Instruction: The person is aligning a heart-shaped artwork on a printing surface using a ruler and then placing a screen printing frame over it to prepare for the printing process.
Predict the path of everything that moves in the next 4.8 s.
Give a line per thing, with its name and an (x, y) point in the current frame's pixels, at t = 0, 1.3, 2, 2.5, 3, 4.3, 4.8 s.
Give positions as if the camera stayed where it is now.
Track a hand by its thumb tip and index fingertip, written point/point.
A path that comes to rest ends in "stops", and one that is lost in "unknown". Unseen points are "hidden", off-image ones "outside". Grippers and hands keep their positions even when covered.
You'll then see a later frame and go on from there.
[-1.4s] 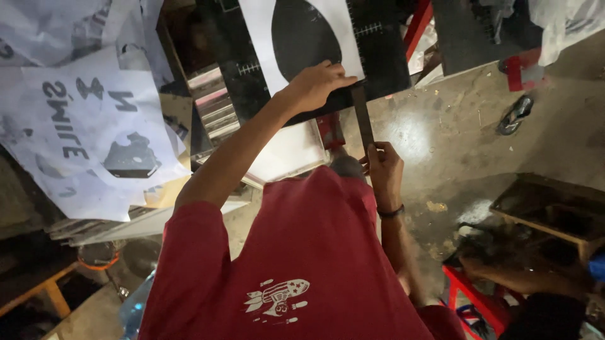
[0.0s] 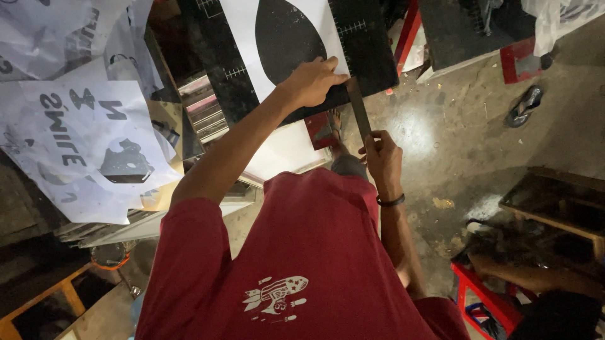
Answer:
metal ruler: (365, 132) (370, 131) (370, 56) (367, 53) (367, 53) (371, 136) (369, 136)
left hand: (319, 82)/(350, 75) (319, 85)/(349, 75) (313, 95)/(327, 80) (315, 95)/(329, 84) (317, 97)/(328, 87) (329, 96)/(342, 84) (327, 96)/(342, 84)
right hand: (369, 138)/(367, 138) (369, 135)/(369, 138) (356, 73)/(370, 67) (350, 72)/(367, 64) (351, 73)/(367, 63) (371, 142)/(372, 138) (370, 141)/(369, 136)

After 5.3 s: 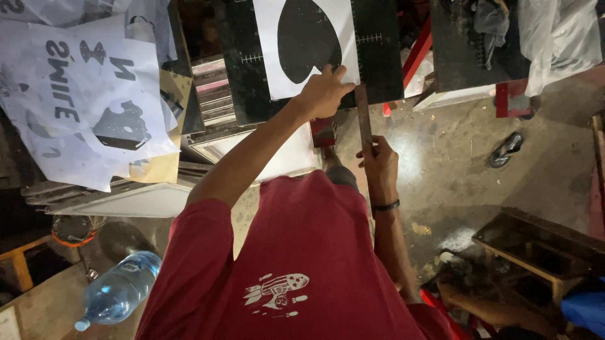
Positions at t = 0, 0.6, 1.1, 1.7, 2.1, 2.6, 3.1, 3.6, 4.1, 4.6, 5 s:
metal ruler: (366, 140) (366, 140) (366, 140) (366, 140) (365, 148) (317, 164) (294, 152) (291, 152) (291, 148) (290, 148) (323, 145)
left hand: (336, 100)/(349, 88) (337, 103)/(349, 88) (336, 104)/(349, 89) (336, 103)/(349, 89) (340, 93)/(350, 81) (266, 85)/(289, 78) (273, 84)/(289, 77) (274, 84)/(283, 87) (277, 86)/(280, 86) (277, 85)/(281, 83) (280, 86)/(278, 93)
right hand: (367, 144)/(365, 140) (365, 143)/(364, 139) (365, 143)/(365, 139) (365, 142)/(365, 138) (363, 154)/(364, 152) (316, 168)/(315, 165) (292, 156)/(291, 153) (288, 154)/(289, 153) (288, 153)/(288, 152) (288, 151)/(289, 150) (319, 149)/(319, 147)

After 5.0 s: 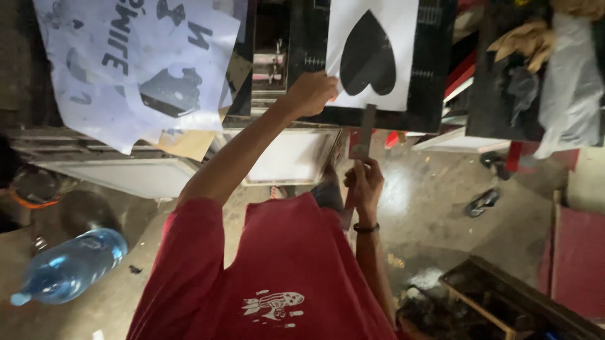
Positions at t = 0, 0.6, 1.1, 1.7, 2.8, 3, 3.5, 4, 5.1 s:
metal ruler: (362, 159) (418, 97) (420, 61) (452, 46) hidden hidden hidden hidden (544, 68)
left hand: (330, 95)/(326, 100) (365, 73)/(358, 56) (379, 59)/(359, 19) (439, 74)/(429, 28) (387, 71)/(350, 39) (389, 57)/(349, 28) (386, 12)/outside outside (414, 118)/(405, 82)
right hand: (359, 161)/(356, 159) (417, 87)/(416, 88) (421, 54)/(416, 55) (454, 48)/(452, 48) (404, 8)/(392, 5) (403, 7)/(392, 3) (402, 8)/(391, 7) (395, 17)/(383, 14) (546, 64)/(547, 62)

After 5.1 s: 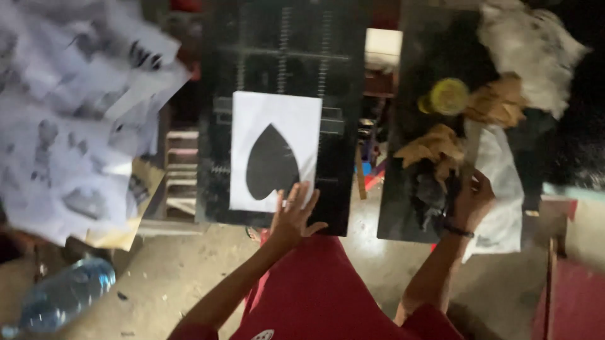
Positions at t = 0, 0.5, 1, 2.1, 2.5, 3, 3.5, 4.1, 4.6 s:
aluminium screen printing frame: hidden (116, 241) (116, 241) (106, 247) (89, 285) outside outside outside outside
left hand: (327, 224)/(316, 191) (344, 246)/(341, 220) (239, 292)/(234, 286) outside outside outside outside outside outside/(152, 322)
right hand: (466, 172)/(469, 168) (419, 159)/(426, 159) (294, 255)/(291, 250) (115, 230)/(116, 213) (88, 301)/(103, 284) outside outside outside outside

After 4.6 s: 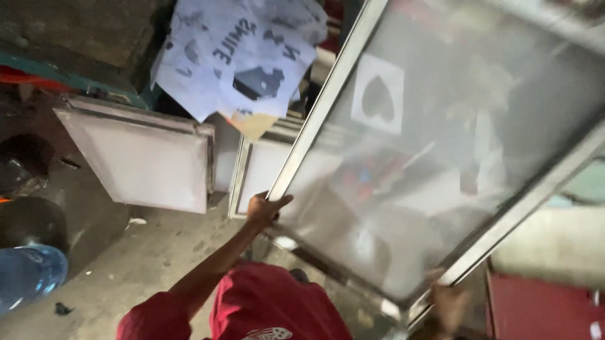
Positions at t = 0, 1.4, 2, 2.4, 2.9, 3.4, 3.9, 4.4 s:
aluminium screen printing frame: (440, 142) (417, 78) (395, 76) (391, 73) (390, 78) (390, 80) (388, 85) (385, 80)
left hand: (291, 200)/(268, 200) (353, 102)/(345, 105) (342, 106)/(319, 107) (325, 118)/(308, 112) (328, 112)/(309, 116) (328, 113)/(312, 119) (331, 101)/(311, 105) (327, 90)/(307, 92)
right hand: (439, 273)/(450, 269) (435, 128)/(430, 131) (427, 127)/(425, 134) (429, 129)/(431, 137) (424, 131)/(430, 139) (423, 132)/(427, 139) (424, 126)/(426, 131) (421, 125)/(428, 134)

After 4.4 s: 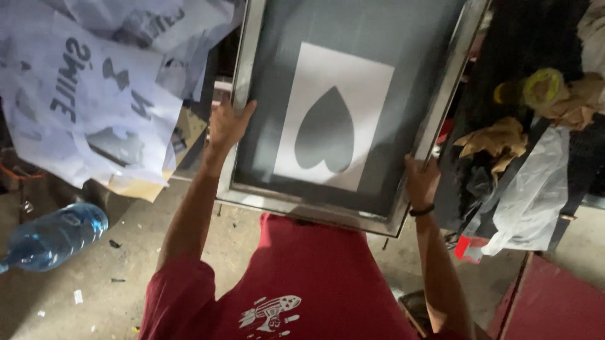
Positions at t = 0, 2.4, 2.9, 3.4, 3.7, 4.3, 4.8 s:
aluminium screen printing frame: (345, 87) (330, 84) stops
black pen: hidden hidden hidden hidden (466, 170) (380, 77) (377, 71)
left hand: (254, 102)/(230, 101) (252, 219)/(255, 223) (269, 238)/(266, 240) (269, 224)/(269, 220) (287, 210)/(281, 203) (299, 202)/(291, 202) (295, 204)/(286, 208)
right hand: (410, 154)/(419, 168) (490, 182)/(501, 184) (510, 176)/(523, 173) (515, 185)/(509, 195) (465, 166)/(455, 161) (348, 73)/(355, 72) (345, 69)/(355, 73)

